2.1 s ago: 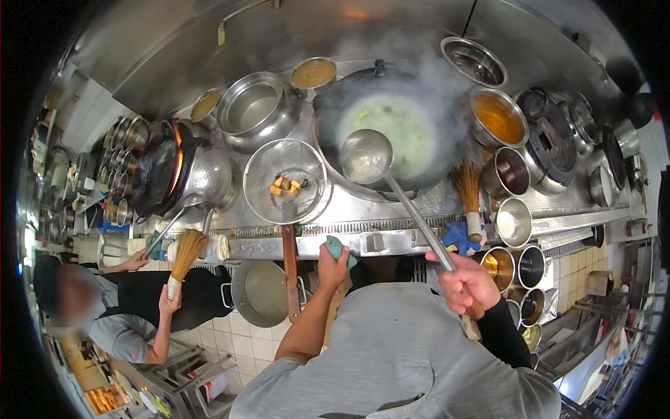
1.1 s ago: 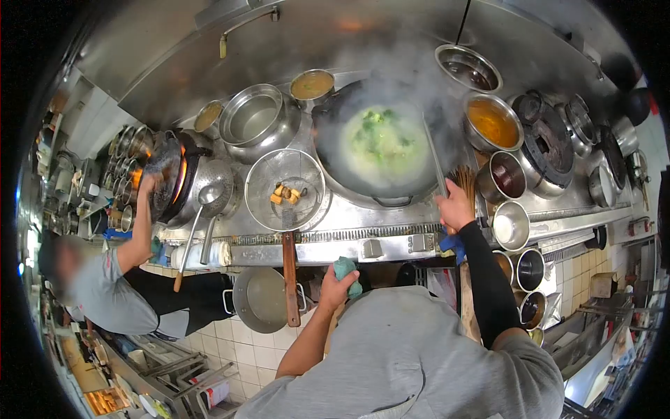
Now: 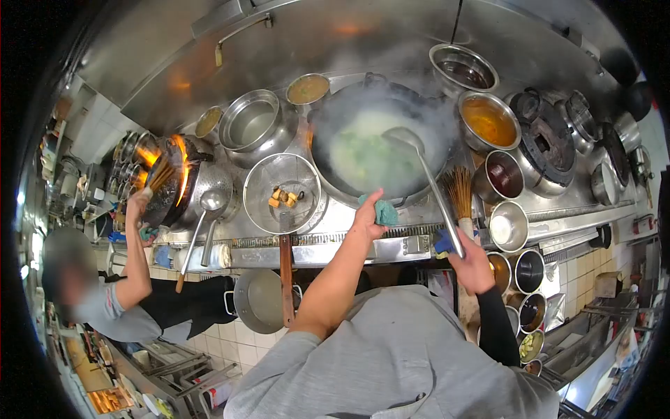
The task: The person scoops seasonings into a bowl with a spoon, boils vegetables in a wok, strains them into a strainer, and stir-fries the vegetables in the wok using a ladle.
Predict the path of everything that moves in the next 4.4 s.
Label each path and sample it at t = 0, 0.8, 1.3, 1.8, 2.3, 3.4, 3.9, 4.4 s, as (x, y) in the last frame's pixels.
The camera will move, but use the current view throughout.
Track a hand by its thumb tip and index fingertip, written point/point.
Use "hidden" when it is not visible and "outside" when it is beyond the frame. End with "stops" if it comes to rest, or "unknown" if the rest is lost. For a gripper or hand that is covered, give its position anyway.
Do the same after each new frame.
long steel ladle: (421, 157) (459, 170) (454, 173) (414, 189) (385, 198) (473, 177) (440, 159) (409, 153)
teal cloth: (382, 211) (383, 210) (380, 210) (381, 211) (381, 212) (382, 212) (361, 223) (325, 247)
large black wok: (381, 142) (381, 141) (377, 140) (376, 143) (373, 143) (376, 143) (365, 152) (332, 173)
broccoli and mixed vegetables: (368, 153) (368, 153) (368, 153) (368, 153) (368, 153) (368, 153) (369, 152) (334, 174)
left hand: (380, 190)/(385, 199) (384, 197)/(386, 200) (382, 201)/(381, 202) (381, 199)/(380, 201) (381, 200)/(379, 201) (382, 200)/(379, 203) (362, 212)/(357, 214) (327, 235)/(324, 236)
right hand: (454, 252)/(457, 225) (466, 259)/(469, 236) (457, 275)/(460, 251) (433, 279)/(432, 258) (443, 253)/(421, 245) (466, 289)/(478, 261) (445, 281)/(457, 251) (430, 268)/(440, 237)

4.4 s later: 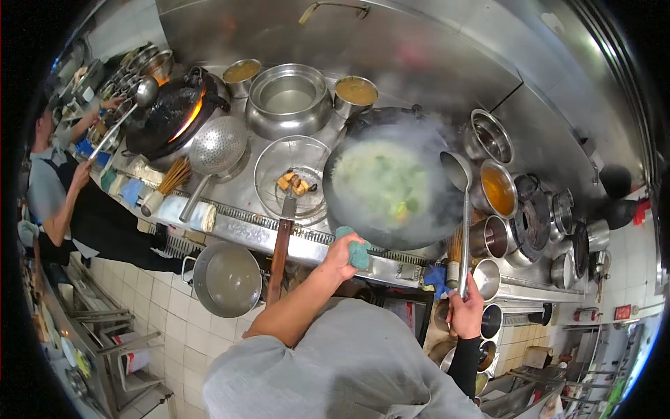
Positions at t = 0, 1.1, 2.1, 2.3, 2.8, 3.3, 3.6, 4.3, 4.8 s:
long steel ladle: (466, 197) (414, 126) (473, 189) (471, 191) (420, 186) (366, 218) (355, 217) (521, 207) (528, 213)
teal cloth: (355, 249) (348, 245) (392, 247) (394, 240) (349, 245) (301, 285) (305, 289) (294, 279) (335, 273)
large black wok: (390, 183) (388, 161) (409, 179) (410, 182) (407, 173) stops
broccoli and mixed vegetables: (388, 184) (294, 185) (296, 185) (296, 185) (296, 185) (301, 187) (305, 186) (297, 188) (304, 187)
left hand: (361, 239)/(357, 238) (352, 232)/(369, 234) (402, 238)/(399, 238) (404, 231)/(401, 232) (359, 238)/(351, 235) (301, 272)/(312, 277) (302, 276)/(317, 280) (296, 265)/(296, 266) (344, 270)/(338, 262)
right hand: (453, 294)/(465, 270) (456, 258)/(469, 223) (473, 288)/(482, 269) (466, 300)/(477, 278) (457, 289)/(463, 261) (439, 293)/(430, 268) (423, 282)/(413, 258) (499, 257)/(502, 251) (512, 256)/(511, 249)

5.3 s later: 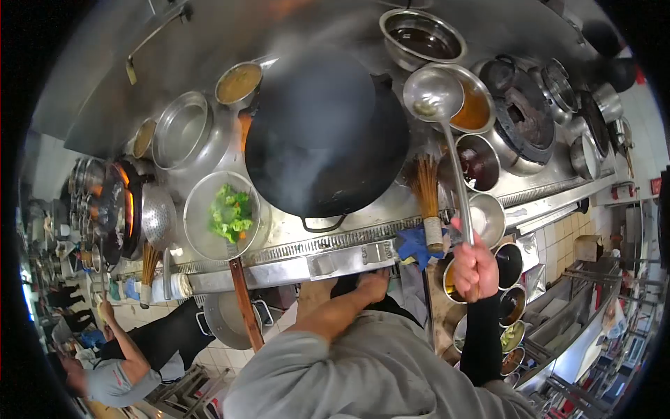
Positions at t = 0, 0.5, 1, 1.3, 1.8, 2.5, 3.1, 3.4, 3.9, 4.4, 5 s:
long steel ladle: (448, 132) (398, 163) (498, 336) (483, 380) (477, 383) (495, 345) (394, 206) (393, 197) (489, 366) (475, 369) (479, 306)
teal cloth: (383, 274) (379, 288) (376, 301) (371, 318) (375, 299) (387, 272) (388, 274) (388, 274) (388, 276) (398, 305) (322, 249)
left hand: (383, 290)/(382, 273) (382, 281)/(383, 261) (384, 304)/(378, 285) (380, 321)/(373, 310) (383, 303)/(376, 289) (393, 278)/(394, 256) (391, 284)/(390, 263) (391, 281)/(390, 262) (384, 286)/(384, 268) (408, 311)/(400, 299) (304, 222)/(326, 234)
right hand: (468, 247)/(457, 224) (389, 279)/(397, 252) (433, 415)/(447, 395) outside outside/(449, 412) outside/(461, 415) (410, 341)/(416, 306) (394, 321)/(412, 288) outside outside/(439, 409) (441, 411)/(457, 381)

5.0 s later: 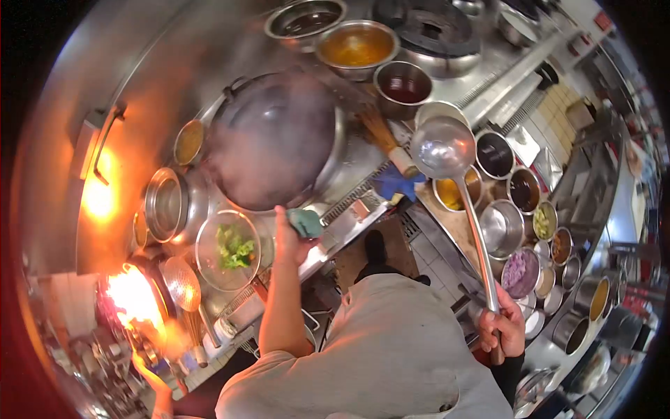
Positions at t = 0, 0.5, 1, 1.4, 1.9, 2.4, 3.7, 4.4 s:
long steel ladle: (462, 189) (345, 125) (475, 139) (468, 146) (466, 152) (475, 148) (495, 144) (396, 119)
teal cloth: (305, 223) (300, 212) (414, 198) (449, 164) (446, 163) (440, 165) (432, 160) (395, 248)
left hand: (276, 207)/(304, 210) (281, 197)/(294, 198) (423, 183)/(418, 180) (456, 153)/(434, 147) (455, 155)/(429, 143) (449, 156)/(432, 146) (444, 149)/(431, 142) (397, 237)/(398, 229)
right hand: (490, 318)/(492, 279) (412, 235)/(413, 197) (499, 235)/(506, 206) (488, 234)/(497, 206) (489, 240)/(490, 216) (495, 228)/(502, 200) (537, 211)/(526, 198) (490, 184)/(466, 165)

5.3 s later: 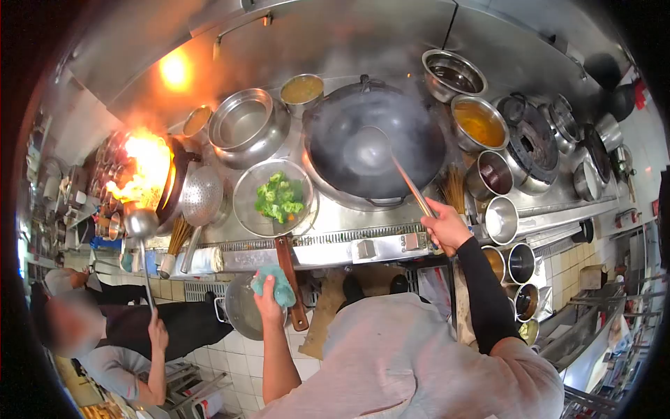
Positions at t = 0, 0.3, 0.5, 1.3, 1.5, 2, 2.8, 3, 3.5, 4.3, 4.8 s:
long steel ladle: (395, 163) (402, 168) (412, 151) (411, 144) (390, 157) (403, 159) (480, 162) (544, 218) (540, 273) (507, 247) (515, 224)
teal cloth: (273, 284) (281, 291) (290, 290) (297, 292) (299, 286) (324, 263) (346, 223) (299, 243) (293, 266) (307, 276) (351, 236)
mesh strainer with wooden handle: (273, 198) (273, 198) (272, 199) (266, 177) (272, 159) (307, 133) (334, 99) (269, 118) (260, 187) (271, 188) (267, 187)
broccoli and mixed vegetables: (278, 198) (278, 198) (278, 198) (274, 175) (280, 156) (314, 134) (378, 148) stops
left hand: (269, 276)/(266, 269) (269, 280)/(285, 278) (277, 278)/(299, 276) (286, 287)/(305, 276) (291, 281)/(308, 269) (323, 257)/(336, 249) (354, 226)/(340, 218) (304, 239)/(297, 231) (288, 257)/(298, 256) (304, 265)/(311, 265) (339, 216)/(354, 224)
right hand: (423, 219)/(423, 198) (431, 218)/(431, 206) (424, 205)/(429, 183) (426, 199)/(429, 177) (423, 208)/(418, 194) (440, 220)/(438, 202) (481, 253)/(493, 231) (514, 311)/(529, 293) (502, 343)/(511, 334) (501, 303)/(499, 295) (523, 304)/(518, 291)

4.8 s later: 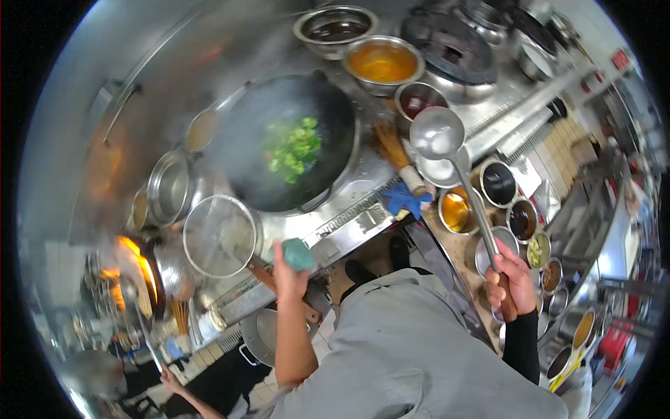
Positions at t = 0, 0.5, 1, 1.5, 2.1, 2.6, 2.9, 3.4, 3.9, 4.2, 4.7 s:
long steel ladle: (455, 164) (316, 127) (284, 131) (302, 168) (305, 165) (308, 176) (316, 178) (320, 138) (409, 76) (416, 64) (339, 79)
teal cloth: (296, 255) (311, 214) (312, 210) (326, 243) (330, 243) (322, 224) (329, 246) (334, 250) (323, 239) (332, 283) (313, 216)
large black wok: (287, 144) (287, 144) (284, 142) (292, 161) (290, 159) (286, 152) (294, 168) (294, 165) (286, 145) stops
broccoli and mixed vegetables: (293, 149) (293, 149) (293, 149) (275, 134) (275, 130) (287, 147) (274, 144) (268, 139) (284, 146) stops
left hand: (274, 244)/(294, 242) (295, 196)/(312, 199) (306, 196)/(309, 198) (326, 233)/(327, 233) (327, 234)/(327, 233) (320, 216)/(321, 216) (325, 234)/(325, 234) (330, 238)/(328, 236) (303, 225)/(322, 228) (311, 271)/(334, 270) (286, 203)/(314, 205)
right hand: (501, 258)/(493, 239) (393, 221)/(390, 189) (374, 215)/(366, 185) (379, 211)/(369, 188) (381, 211)/(368, 188) (390, 215)/(376, 194) (414, 224)/(397, 198) (420, 209)/(409, 181) (431, 126)/(428, 120) (432, 116)/(433, 112) (384, 145)/(378, 131)

